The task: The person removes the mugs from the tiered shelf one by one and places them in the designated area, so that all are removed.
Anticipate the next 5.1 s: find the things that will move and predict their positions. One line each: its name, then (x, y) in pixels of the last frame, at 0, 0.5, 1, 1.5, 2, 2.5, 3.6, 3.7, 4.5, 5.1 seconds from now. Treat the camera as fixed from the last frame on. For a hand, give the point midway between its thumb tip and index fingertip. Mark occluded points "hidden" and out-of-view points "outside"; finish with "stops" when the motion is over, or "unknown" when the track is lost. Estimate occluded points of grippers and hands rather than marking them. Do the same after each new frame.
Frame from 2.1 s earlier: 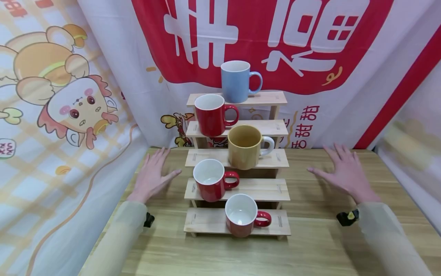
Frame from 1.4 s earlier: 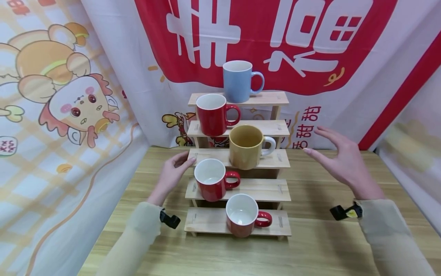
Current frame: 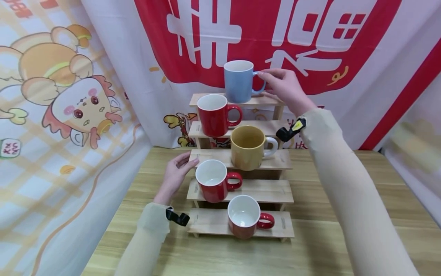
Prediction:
light blue mug: (238, 82) (239, 82) (252, 73) (297, 70) (333, 81) (333, 109) (307, 153) (306, 153) (303, 154) (302, 159)
right hand: (256, 72) (251, 75) (266, 69) (316, 64) (356, 79) (354, 108) (317, 154) (316, 153) (309, 159) (312, 155)

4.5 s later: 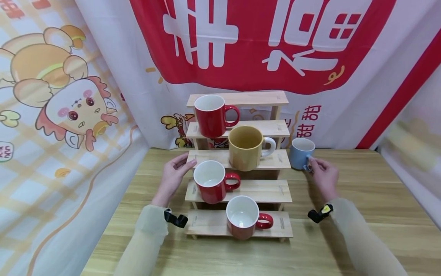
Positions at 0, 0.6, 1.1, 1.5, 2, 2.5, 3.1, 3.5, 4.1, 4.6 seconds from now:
red mug with white interior: (210, 117) (210, 117) (210, 117) (210, 117) (210, 117) (210, 116) (210, 116) (210, 117) (209, 117) (216, 106)
right hand: (306, 158) (309, 154) (301, 120) (261, 111) (233, 101) (224, 107) (224, 109) (225, 111) (223, 111) (232, 100)

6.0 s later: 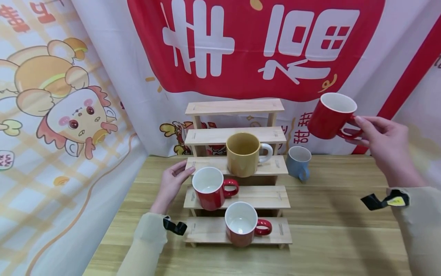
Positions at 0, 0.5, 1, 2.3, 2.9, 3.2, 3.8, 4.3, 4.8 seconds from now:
red mug with white interior: (332, 116) (338, 134) (335, 145) (322, 162) (328, 160) stops
right hand: (351, 118) (353, 137) (345, 148) (328, 166) (324, 139) (307, 133) (282, 132) (269, 139) (259, 143)

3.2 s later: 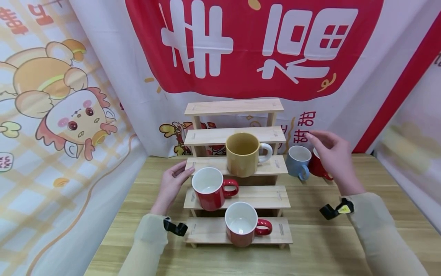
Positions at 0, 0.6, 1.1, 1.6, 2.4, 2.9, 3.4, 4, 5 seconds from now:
yellow mug with white handle: (243, 155) (243, 155) (243, 155) (242, 155) (242, 155) (243, 155) (246, 153) (263, 153) (319, 151)
right hand: (306, 132) (281, 132) (268, 139) (258, 143) (256, 145) (257, 146) (260, 147) (279, 148) (338, 152)

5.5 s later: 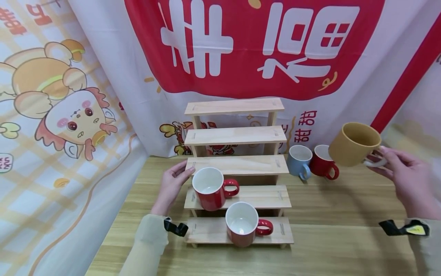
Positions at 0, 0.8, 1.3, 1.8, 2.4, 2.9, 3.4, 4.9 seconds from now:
yellow mug with white handle: (354, 144) (360, 144) (350, 157) (352, 159) stops
right hand: (374, 148) (371, 147) (358, 158) (359, 162) (361, 157) (341, 132) (286, 142) (224, 184)

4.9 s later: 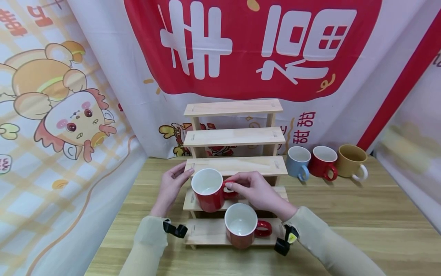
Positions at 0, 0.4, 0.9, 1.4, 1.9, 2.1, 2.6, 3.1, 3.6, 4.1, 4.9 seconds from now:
red mug with white interior: (208, 189) (210, 189) (214, 186) (248, 165) (292, 143) (308, 137) (331, 143) (315, 175) (307, 188) (305, 191) (305, 193)
right hand: (223, 184) (224, 184) (229, 182) (266, 163) (313, 145) (329, 143) (351, 148) (331, 178) (320, 189) (314, 196) (315, 184)

